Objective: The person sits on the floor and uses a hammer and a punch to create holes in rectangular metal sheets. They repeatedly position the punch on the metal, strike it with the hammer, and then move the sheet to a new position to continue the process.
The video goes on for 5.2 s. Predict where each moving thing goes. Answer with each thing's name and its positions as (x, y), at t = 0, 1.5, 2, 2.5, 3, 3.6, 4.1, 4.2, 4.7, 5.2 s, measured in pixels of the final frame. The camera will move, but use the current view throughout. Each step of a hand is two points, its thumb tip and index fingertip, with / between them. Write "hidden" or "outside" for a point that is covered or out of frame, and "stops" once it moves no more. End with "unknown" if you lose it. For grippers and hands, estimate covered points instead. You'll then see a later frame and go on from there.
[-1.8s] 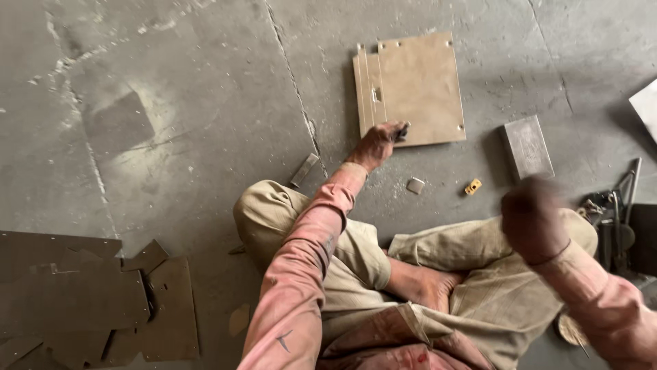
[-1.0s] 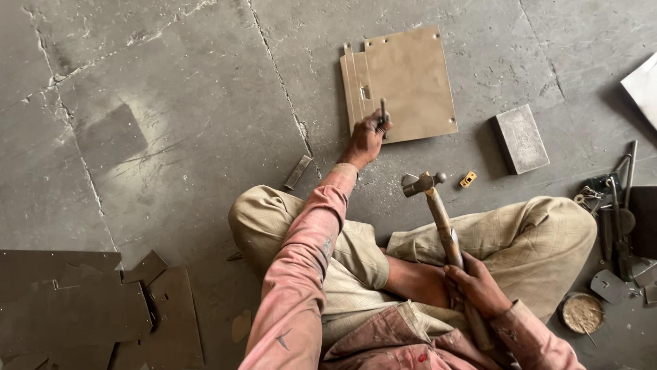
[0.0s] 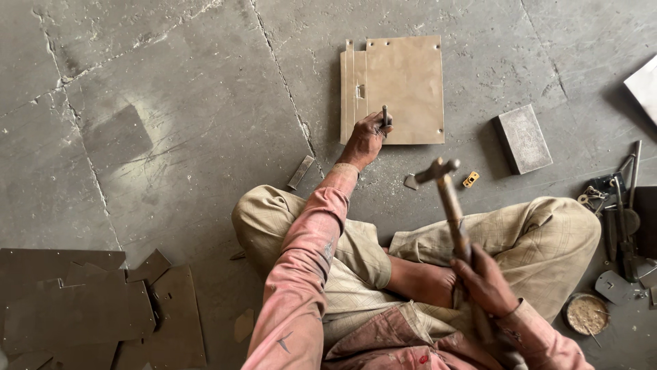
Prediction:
large notched metal sheet with holes: (393, 90) (396, 89) (424, 68) (420, 75) (420, 75) (420, 75) (420, 75) (420, 75) (420, 75) (412, 81)
ball-peen hammer with wooden handle: (457, 226) (452, 237) (452, 232) (451, 234) (624, 174) (601, 187) (446, 224) (441, 242) (445, 248) (445, 248)
thin steel punch: (385, 118) (337, 116) (374, 109) (364, 91) (389, 118) (392, 129) (383, 124) (379, 123) (354, 124) (381, 204)
left hand: (392, 125)/(389, 118) (345, 129)/(339, 135) (380, 124)/(374, 129) (378, 104)/(380, 110) (397, 126)/(397, 117) (398, 134)/(397, 126) (387, 122)/(386, 121) (386, 120)/(384, 121) (361, 119)/(365, 122) (374, 99)/(345, 97)
right hand: (455, 260)/(455, 255) (453, 268)/(452, 266) (449, 264)/(450, 265) (449, 263)/(450, 263) (543, 235)/(553, 233) (495, 212)/(511, 209) (447, 254)/(447, 253) (443, 257)/(443, 258) (522, 151)/(540, 147) (505, 165)/(534, 135)

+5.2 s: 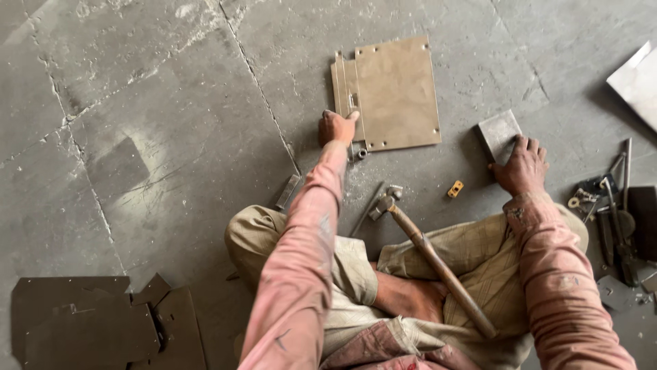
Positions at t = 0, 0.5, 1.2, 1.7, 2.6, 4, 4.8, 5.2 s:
large notched metal sheet with holes: (387, 95) (298, 93) (297, 109) (298, 108) (295, 113) (347, 95) (352, 96) (355, 99)
ball-peen hammer with wooden handle: (429, 255) (429, 255) (421, 258) (395, 159) (391, 154) (396, 155) (454, 153) (448, 154)
rectangular steel block: (502, 138) (470, 149) (343, 146) stops
left hand: (356, 111)/(329, 111) (271, 119)/(270, 124) (294, 133)/(281, 138) (296, 133)/(278, 143) (294, 133)/(276, 144) (342, 117)/(320, 127) (347, 120)/(328, 129) (349, 122)/(328, 131)
right hand: (491, 168)/(518, 137) (471, 175)/(485, 149) (433, 292)/(428, 262) (418, 191)/(427, 177) (417, 187)/(427, 179) (418, 186)/(423, 180) (416, 179)/(424, 180) (425, 186)/(433, 186)

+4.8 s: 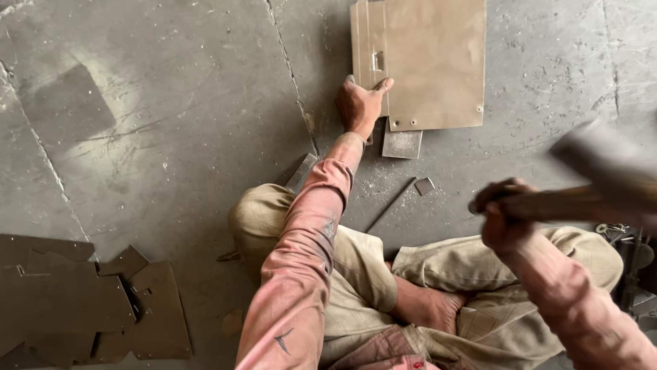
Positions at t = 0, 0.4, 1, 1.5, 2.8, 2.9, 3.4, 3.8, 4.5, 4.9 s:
large notched metal sheet with holes: (421, 60) (423, 64) (423, 65) (402, 38) (403, 42) (399, 42) (344, 132) (342, 129) (344, 119) (352, 122)
ball-peen hammer with wooden handle: (570, 200) (534, 179) (452, 155) (516, 139) (451, 155) (472, 155) (512, 166) (457, 163) (451, 160) (472, 153)
left hand: (393, 81)/(363, 85) (395, 85)/(362, 88) (395, 88)/(362, 89) (378, 77)/(350, 76) (375, 73)/(358, 66) (360, 70)/(353, 63) (309, 97)/(278, 101) (311, 89)/(279, 92) (311, 83)/(279, 80) (318, 80)/(290, 85)
right hand: (482, 196)/(492, 200) (475, 194)/(485, 197) (464, 192)/(478, 183) (501, 201)/(513, 195) (469, 195)/(483, 191) (482, 203)/(493, 203) (509, 227)/(517, 228) (476, 204)/(488, 195) (476, 199)/(491, 193) (479, 194)/(494, 191)

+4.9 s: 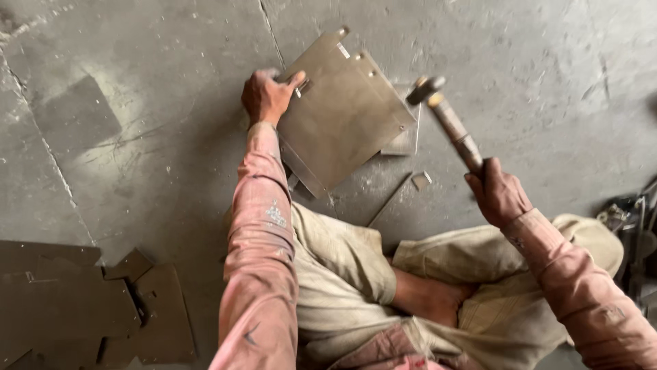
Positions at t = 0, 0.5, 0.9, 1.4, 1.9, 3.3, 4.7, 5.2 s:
large notched metal sheet with holes: (341, 113) (352, 123) (352, 124) (352, 122) (354, 132) (348, 143) stops
ball-peen hammer with wooden handle: (457, 134) (495, 119) (566, 130) (436, 118) (574, 148) (585, 162) (451, 121) (440, 137)
left hand: (306, 75)/(280, 81) (330, 78)/(300, 87) (332, 78)/(300, 73) (331, 76)/(301, 69) (341, 91)/(316, 85) (347, 102)/(323, 85) (348, 98)/(323, 84) (338, 88)/(311, 72)
right hand: (467, 173)/(481, 168) (470, 173)/(476, 171) (473, 152)/(480, 150) (452, 156)/(466, 152) (483, 162)/(485, 160) (506, 168)/(511, 162) (459, 168)/(476, 162) (467, 175)/(481, 167)

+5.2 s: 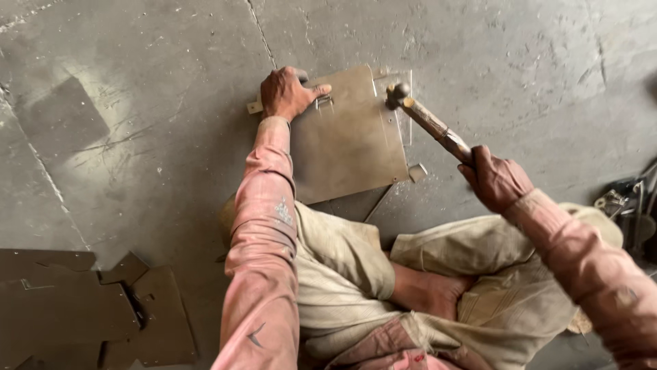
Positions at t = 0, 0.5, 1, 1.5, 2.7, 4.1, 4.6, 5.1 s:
large notched metal sheet with holes: (342, 136) (338, 131) (413, 95) (430, 153) (394, 138) hidden hidden hidden
ball-peen hammer with wooden handle: (435, 127) (438, 125) (516, 237) (516, 237) (516, 237) (470, 200) outside (554, 132)
left hand: (332, 83)/(304, 68) (327, 84)/(301, 75) (324, 69)/(320, 88) (372, 145)/(374, 144) (328, 140)/(338, 153) (280, 169)/(273, 163) (350, 157)/(345, 154) (348, 156)/(343, 153)
right hand: (465, 165)/(479, 156) (466, 160)/(481, 155) (495, 174)/(487, 155) (487, 165)/(466, 165) (487, 177)/(461, 167) (478, 189)/(484, 170) (550, 178)/(594, 160) (488, 173)/(495, 170)

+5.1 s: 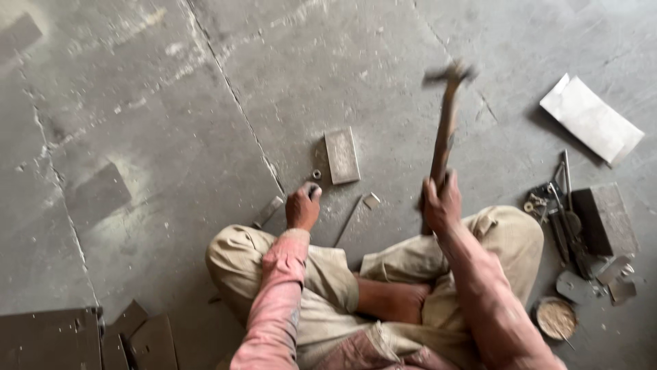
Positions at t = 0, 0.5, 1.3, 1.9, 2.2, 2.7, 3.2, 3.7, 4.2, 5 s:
ball-peen hammer with wooden handle: (445, 134) (417, 223) (417, 223) (417, 223) (427, 229) (383, 152) (375, 159) (380, 155) (404, 142) (412, 142)
small rectangular metal sheet: (591, 119) (591, 119) (582, 90) (306, 169) (314, 161) (313, 164) (311, 162) (315, 162) (318, 158) (320, 140)
left hand: (321, 188)/(316, 187) (318, 186)/(316, 184) (339, 165)/(335, 157) (335, 148)/(315, 147) (334, 146)/(313, 136) (334, 152)/(311, 147) (334, 149)/(313, 146) (336, 149)/(313, 142) (340, 146)/(322, 136) (313, 134)/(308, 136)
right hand: (427, 182)/(435, 181) (508, 162)/(506, 170) (614, 106)/(612, 100) (401, 204)/(411, 189) (427, 236)/(435, 219) (404, 182)/(404, 152) (400, 184)/(397, 158) (405, 180)/(400, 153) (421, 168)/(426, 149) (426, 171)/(432, 151)

